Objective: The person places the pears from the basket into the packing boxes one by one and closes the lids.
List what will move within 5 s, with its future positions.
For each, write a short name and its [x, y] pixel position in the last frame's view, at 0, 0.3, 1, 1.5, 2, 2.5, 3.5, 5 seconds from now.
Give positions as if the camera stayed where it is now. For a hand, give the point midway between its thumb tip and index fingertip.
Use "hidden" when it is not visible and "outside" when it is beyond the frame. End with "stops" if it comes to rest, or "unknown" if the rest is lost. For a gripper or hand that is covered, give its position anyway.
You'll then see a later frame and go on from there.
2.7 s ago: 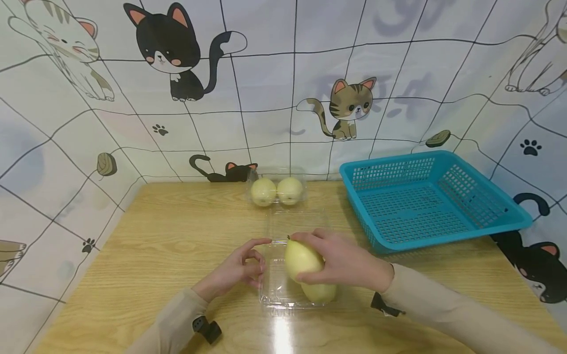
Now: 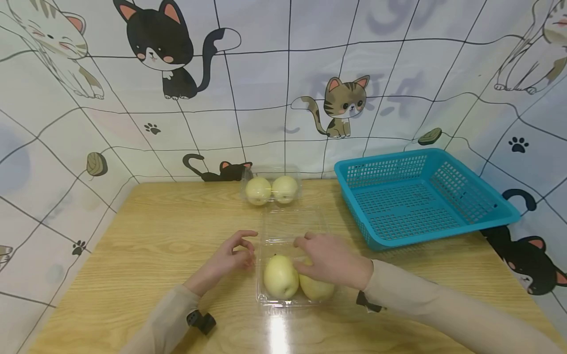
left hand: [258, 245] [256, 242] [257, 235] [263, 231] stops
right hand: [299, 256] [309, 252] [323, 249] [330, 240] [334, 232] [331, 226] [329, 229] [331, 221]

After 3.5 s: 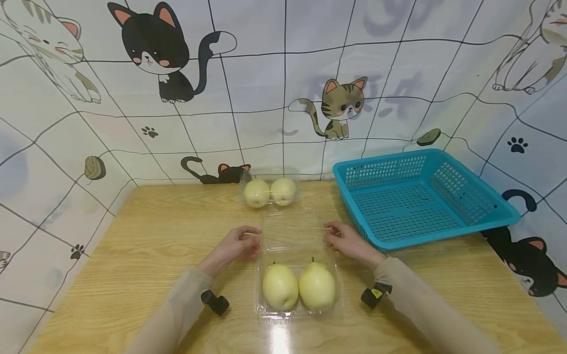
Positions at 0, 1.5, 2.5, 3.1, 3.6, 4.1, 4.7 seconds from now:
left hand: [263, 237] [260, 235] [256, 232] [255, 239] [252, 244] [251, 247] [250, 251]
right hand: [328, 231] [329, 224] [330, 223] [331, 230] [333, 236] [336, 240] [340, 247]

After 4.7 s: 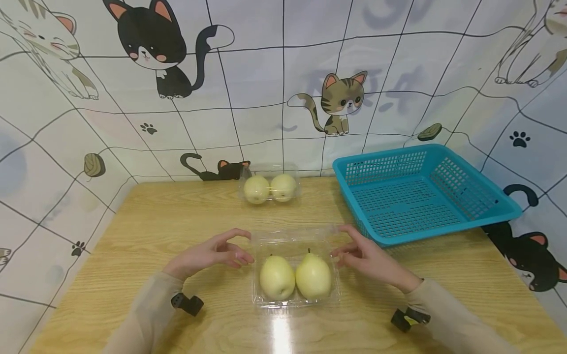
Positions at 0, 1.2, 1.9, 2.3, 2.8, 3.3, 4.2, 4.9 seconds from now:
yellow pear: [277, 277] [278, 269] [276, 256] [276, 252] stops
yellow pear: [313, 276] [313, 268] [311, 256] [310, 251] stops
clear plastic clamshell box: [295, 268] [295, 265] [293, 253] [293, 248] stops

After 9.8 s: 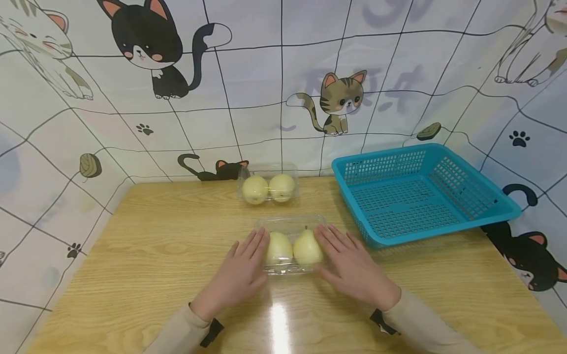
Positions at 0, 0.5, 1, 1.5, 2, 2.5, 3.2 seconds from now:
yellow pear: [276, 250] [276, 250] [274, 247] [268, 246] [264, 242] [261, 236] [259, 229]
yellow pear: [308, 249] [308, 248] [305, 245] [299, 244] [294, 242] [290, 236] [288, 229]
clear plastic clamshell box: [292, 246] [292, 246] [290, 243] [283, 242] [279, 239] [275, 233] [273, 227]
left hand: [272, 253] [280, 252] [276, 250] [270, 247] [265, 243] [262, 236] [260, 228]
right hand: [320, 249] [316, 247] [310, 245] [304, 244] [299, 242] [295, 235] [293, 227]

